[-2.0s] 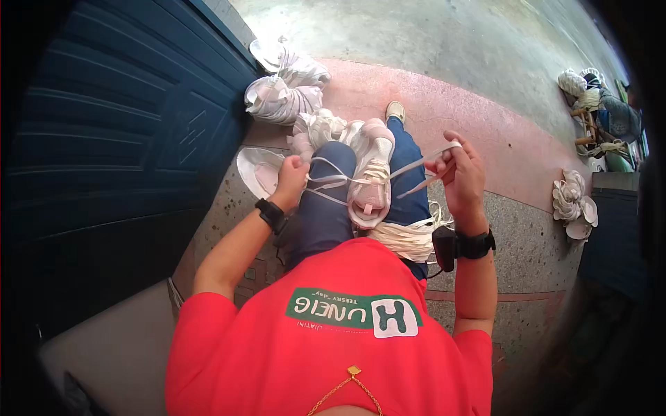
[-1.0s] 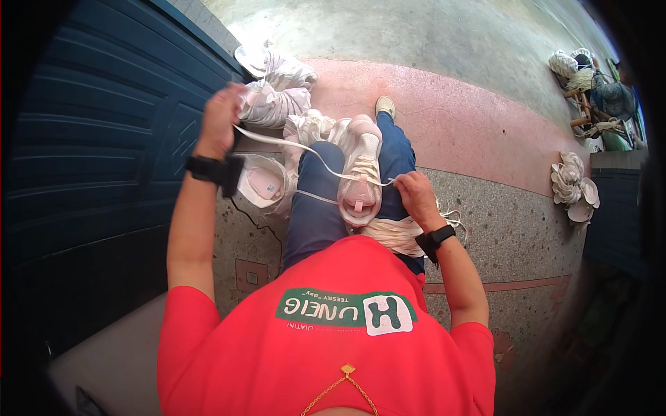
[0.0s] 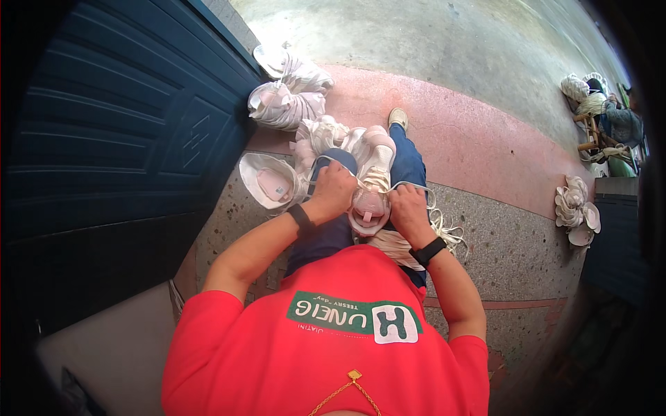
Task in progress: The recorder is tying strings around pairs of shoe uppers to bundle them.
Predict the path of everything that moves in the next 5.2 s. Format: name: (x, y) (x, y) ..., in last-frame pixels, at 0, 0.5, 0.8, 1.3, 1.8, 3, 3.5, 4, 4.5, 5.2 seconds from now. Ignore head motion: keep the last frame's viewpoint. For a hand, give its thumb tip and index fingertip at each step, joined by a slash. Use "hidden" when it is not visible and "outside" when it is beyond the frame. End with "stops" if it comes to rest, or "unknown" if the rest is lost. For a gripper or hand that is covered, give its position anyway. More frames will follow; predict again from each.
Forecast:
pink and white shoe upper: (371, 185) (374, 184) (372, 185) (372, 186) (371, 184) (364, 201) (377, 191) stops
white flat shoelace: (374, 182) (377, 181) (376, 181) (376, 182) (374, 180) (378, 195) (380, 188) stops
left hand: (353, 189)/(352, 188) (358, 199)/(354, 192) (353, 190)/(358, 183) (351, 184)/(352, 183) (355, 179)/(352, 180) (401, 212)/(412, 206) (316, 142)/(318, 150) (345, 193)/(342, 194) (350, 190)/(345, 192) (360, 204)/(355, 201)
right hand: (393, 202)/(392, 201) (393, 205)/(400, 205) (395, 201)/(395, 198) (436, 179)/(432, 176) (372, 196)/(373, 201) (505, 143)/(489, 150) (496, 176)/(491, 182) (401, 206)/(401, 208) (391, 205)/(393, 204) (392, 210)/(395, 207)

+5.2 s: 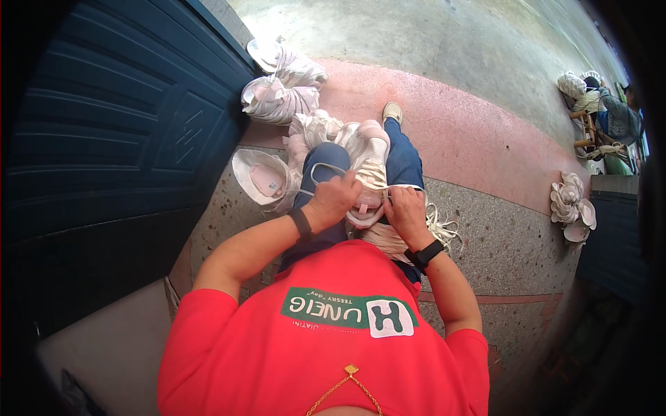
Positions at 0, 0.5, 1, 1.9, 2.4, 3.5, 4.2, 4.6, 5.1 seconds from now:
pink and white shoe upper: (369, 178) (366, 177) (347, 170) (347, 170) (347, 170) hidden hidden hidden hidden
white flat shoelace: (371, 177) (370, 173) (355, 177) (355, 177) (355, 177) hidden hidden hidden hidden
pink and white shoe upper: (262, 178) (262, 178) (262, 178) (251, 158) (338, 147) (368, 193) (377, 194) (369, 193) (376, 189)
pink and white shoe upper: hidden hidden hidden hidden (265, 179) (284, 185) stops
left hand: (354, 197)/(348, 194) (366, 189)/(359, 187) (275, 142)/(270, 133) (233, 134)/(225, 109) (301, 171)/(304, 168) (341, 211)/(332, 211) (343, 208)/(336, 210) (336, 198)/(327, 199) (348, 200)/(341, 201)
right hand: (386, 202)/(389, 200) (382, 194)/(383, 193) (426, 177)/(431, 165) (276, 198)/(281, 181) (331, 163)/(338, 175) (387, 217)/(395, 207) (397, 205)/(372, 208) (402, 208)/(374, 211) (392, 208)/(407, 193)

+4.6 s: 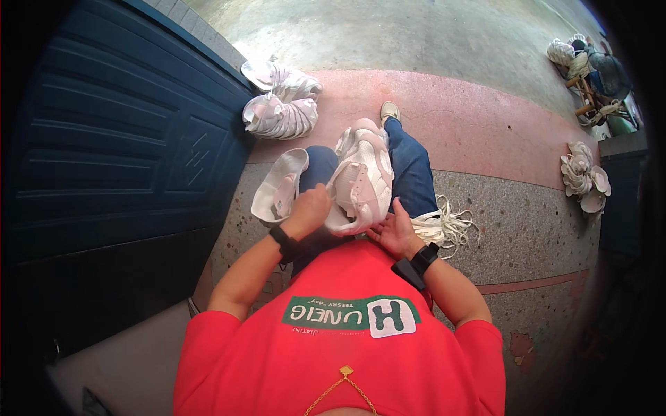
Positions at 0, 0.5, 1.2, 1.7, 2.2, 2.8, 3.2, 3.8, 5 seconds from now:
pink and white shoe upper: (361, 187) (367, 182) (369, 175) stops
white flat shoelace: hidden hidden hidden hidden hidden hidden (423, 214) (400, 219) (416, 196)
left hand: (330, 197)/(322, 198) (342, 197)/(336, 199) (350, 191)/(344, 193) (347, 198)/(342, 200) (346, 192)/(343, 190) (376, 211)/(375, 209) (406, 225)/(404, 223) (396, 226)/(393, 223) (401, 204)/(399, 205)
right hand: (396, 198)/(370, 205) (384, 197)/(398, 182) (387, 193)/(389, 181) (365, 204)/(359, 188) (359, 202)/(355, 188) (565, 377)/(546, 353) outside/(545, 387) (400, 201)/(402, 203) (430, 201)/(429, 199)

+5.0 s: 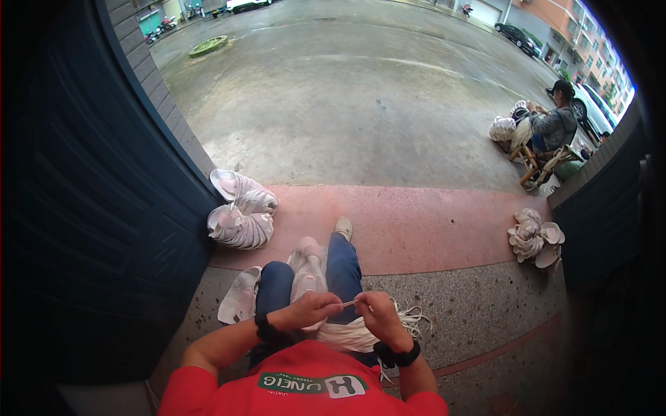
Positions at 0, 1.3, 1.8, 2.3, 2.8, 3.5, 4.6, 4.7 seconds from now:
pink and white shoe upper: (309, 281) (309, 281) (316, 290) stops
white flat shoelace: (349, 304) (317, 296) (327, 277) (323, 277) (322, 275) (319, 266) (310, 273) (308, 274)
left hand: (337, 310)/(337, 311) (318, 289)/(319, 294) (315, 281)/(311, 277) (319, 279)/(314, 276) (319, 276)/(314, 275) (314, 275)/(319, 262) (130, 238)/(132, 238) (117, 242)/(119, 241)
right hand: (360, 306)/(359, 304) (325, 298)/(320, 305) (335, 278)/(333, 278) (331, 278)/(332, 279) (327, 278)/(328, 278) (321, 276)/(320, 269) (414, 285)/(410, 281) (426, 286)/(423, 282)

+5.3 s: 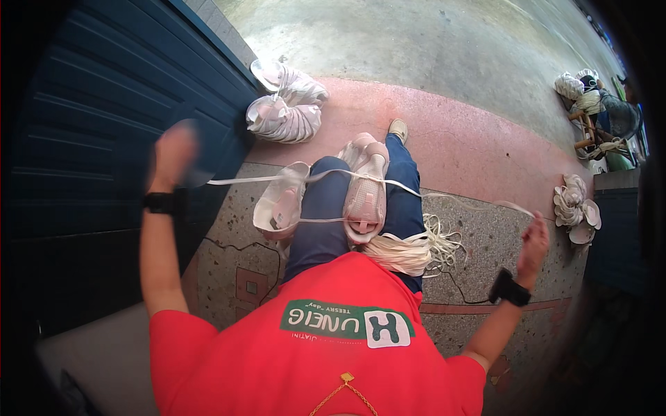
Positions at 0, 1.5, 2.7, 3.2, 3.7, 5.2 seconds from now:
white flat shoelace: (367, 178) (380, 183) (371, 178) (374, 181) (381, 192) (373, 176)
left hand: (186, 138)/(187, 132) (373, 180)/(375, 176) (361, 202)/(356, 197) (359, 175)/(359, 176) (378, 175)/(377, 174) (363, 177)/(360, 176)
right hand: (537, 223)/(535, 214) (387, 186)/(390, 186) (385, 213)/(382, 204) (497, 215)/(494, 210) (384, 238)/(393, 245) (379, 171)/(379, 179)

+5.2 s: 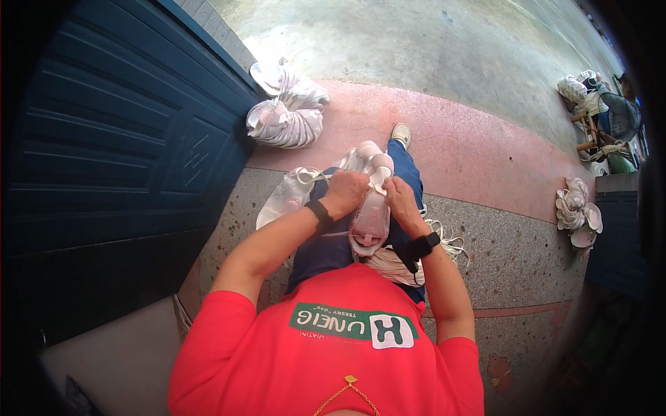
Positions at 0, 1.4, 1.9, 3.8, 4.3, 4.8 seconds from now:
white flat shoelace: (377, 188) (372, 194) (382, 195) (423, 188) (425, 190) hidden
left hand: (367, 189)/(363, 188) (392, 253)/(399, 248) (378, 197)/(378, 195) (370, 183)/(366, 181) (380, 187)/(378, 180) (383, 183)/(381, 174)
right hand: (383, 183)/(384, 190) (408, 217)/(403, 222) (385, 199)/(376, 193) unknown

